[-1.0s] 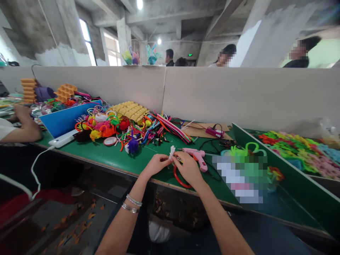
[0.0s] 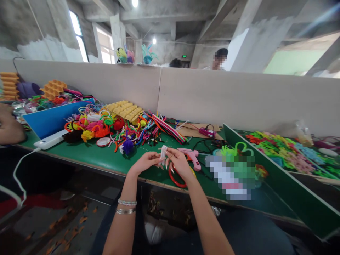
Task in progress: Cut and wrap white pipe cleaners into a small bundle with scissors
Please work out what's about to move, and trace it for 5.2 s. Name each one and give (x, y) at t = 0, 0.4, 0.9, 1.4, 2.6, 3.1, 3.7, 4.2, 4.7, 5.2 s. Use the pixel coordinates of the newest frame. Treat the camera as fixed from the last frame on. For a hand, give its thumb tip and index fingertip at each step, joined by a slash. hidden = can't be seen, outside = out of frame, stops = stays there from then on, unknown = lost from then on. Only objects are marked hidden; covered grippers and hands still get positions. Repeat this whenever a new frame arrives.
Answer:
bundle of short white pipe cleaners: (163, 154) (164, 162) (165, 165) (163, 165) (162, 159) (160, 158) (157, 158) stops
left hand: (164, 159)/(161, 161) (165, 164)/(165, 166) (167, 167)/(166, 168) (165, 167)/(162, 169) (160, 158)/(159, 160) (158, 155)/(157, 159) (158, 154)/(155, 153) (157, 152)/(154, 149) (158, 153)/(156, 150) (159, 153)/(156, 151)
right hand: (166, 151)/(161, 149) (166, 158)/(163, 156) (165, 160)/(166, 161) (167, 159)/(166, 162) (168, 158)/(167, 160) (164, 160)/(163, 157) (163, 163)/(161, 159) (162, 163)/(160, 163) (162, 164)/(160, 163) (163, 163)/(161, 167)

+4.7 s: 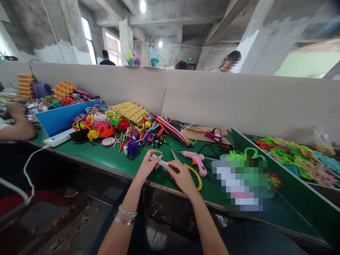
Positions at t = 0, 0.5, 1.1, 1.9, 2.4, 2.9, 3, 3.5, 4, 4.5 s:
left hand: (163, 155)/(160, 153) (163, 155)/(160, 154) (162, 155)/(160, 153) (161, 154)/(161, 155) (161, 154)/(160, 159) stops
right hand: (166, 167)/(164, 166) (167, 166)/(165, 171) (167, 167)/(166, 174) (168, 165)/(165, 167) (169, 163)/(167, 167) (170, 163)/(169, 172) (170, 163)/(168, 170) (168, 165)/(166, 169) stops

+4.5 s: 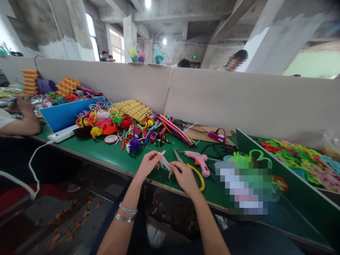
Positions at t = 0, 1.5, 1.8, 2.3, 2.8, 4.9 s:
left hand: (163, 154)/(162, 158) (163, 153)/(164, 157) (164, 154)/(162, 159) (162, 152)/(160, 163) (163, 154)/(164, 161) (156, 154)/(156, 156)
right hand: (171, 165)/(168, 168) (172, 164)/(169, 169) (174, 161)/(172, 168) (175, 161)/(173, 170) (176, 161)/(174, 169) (187, 138)/(191, 138)

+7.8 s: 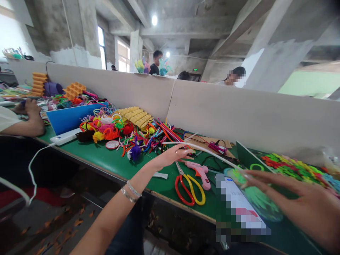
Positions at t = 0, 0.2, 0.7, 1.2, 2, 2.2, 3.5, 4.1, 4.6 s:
bundle of short white pipe cleaners: (160, 176) (160, 176) (160, 176) (160, 175) (159, 174) (158, 172) (161, 161) (164, 167) (162, 168)
long white pipe cleaner: (207, 151) (175, 162) (176, 173) (184, 180) (202, 194) (200, 196) (191, 200) (193, 185) (193, 204)
left hand: (188, 152)/(193, 145) (172, 147)/(182, 147) (151, 154)/(152, 157) (170, 163)/(173, 167) (160, 177)/(161, 171) (161, 176)/(159, 173) (164, 160)/(167, 158) (161, 161)/(164, 158) (162, 160)/(163, 161)
right hand: (250, 183)/(244, 174) (216, 195)/(207, 183) (217, 216)/(197, 178) (175, 179)/(167, 173) (187, 169)/(179, 162) (187, 169)/(180, 165) (167, 169)/(165, 179) (168, 172)/(163, 182) (163, 175)/(164, 184)

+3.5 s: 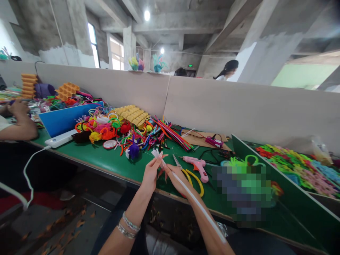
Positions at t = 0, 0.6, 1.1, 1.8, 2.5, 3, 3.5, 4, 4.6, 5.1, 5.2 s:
bundle of short white pipe cleaners: (158, 157) (161, 162) (160, 163) (160, 164) (159, 163) (160, 163) (154, 159) stops
long white pipe cleaner: (189, 192) (189, 178) (191, 196) (189, 181) (185, 178) (186, 177) (199, 186) (195, 180) (196, 182) (195, 182) (195, 185)
left hand: (162, 156)/(164, 154) (159, 157)/(162, 154) (160, 156)/(160, 157) (159, 156)/(158, 160) (157, 155)/(158, 157) (156, 155)/(161, 155) (155, 154)/(157, 152) (156, 154)/(157, 150) (153, 153)/(155, 150) stops
right hand: (165, 165)/(163, 175) (166, 168)/(162, 177) (161, 171)/(162, 179) (161, 169)/(162, 182) (163, 168)/(161, 180) (162, 168)/(160, 179) (178, 157)/(171, 159) (172, 163)/(168, 165) (167, 167)/(167, 169) (166, 172)/(161, 164) (166, 172)/(162, 162)

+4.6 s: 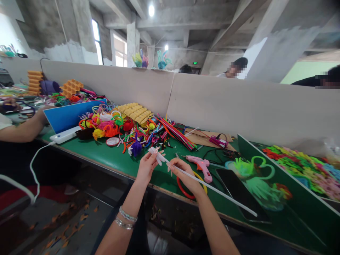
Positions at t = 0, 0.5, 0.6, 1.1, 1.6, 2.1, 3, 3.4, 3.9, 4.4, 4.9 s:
bundle of short white pipe cleaners: (157, 156) (157, 157) (157, 157) (160, 159) (162, 162) (165, 164) (165, 165) (161, 160) stops
long white pipe cleaner: (201, 182) (199, 182) (200, 185) (201, 194) (177, 136) (160, 138) (171, 138) (169, 132) (154, 137) (150, 144) (152, 141)
left hand: (157, 152)/(158, 148) (156, 152)/(157, 150) (157, 152)/(157, 150) (160, 154)/(162, 152) (165, 157)/(165, 155) (167, 160)/(167, 160) (171, 164)/(172, 158) (165, 157)/(166, 154) (169, 160)/(171, 156) (165, 155)/(167, 154) (165, 156)/(167, 153)
right hand: (171, 166)/(171, 168) (169, 171)/(165, 162) (170, 171)/(166, 161) (171, 169)/(167, 166) (172, 167)/(170, 169) (172, 169)/(173, 167) (172, 167)/(175, 162) (170, 165)/(168, 166) (176, 167)/(170, 165) (170, 167)/(171, 167) (172, 169)/(169, 169)

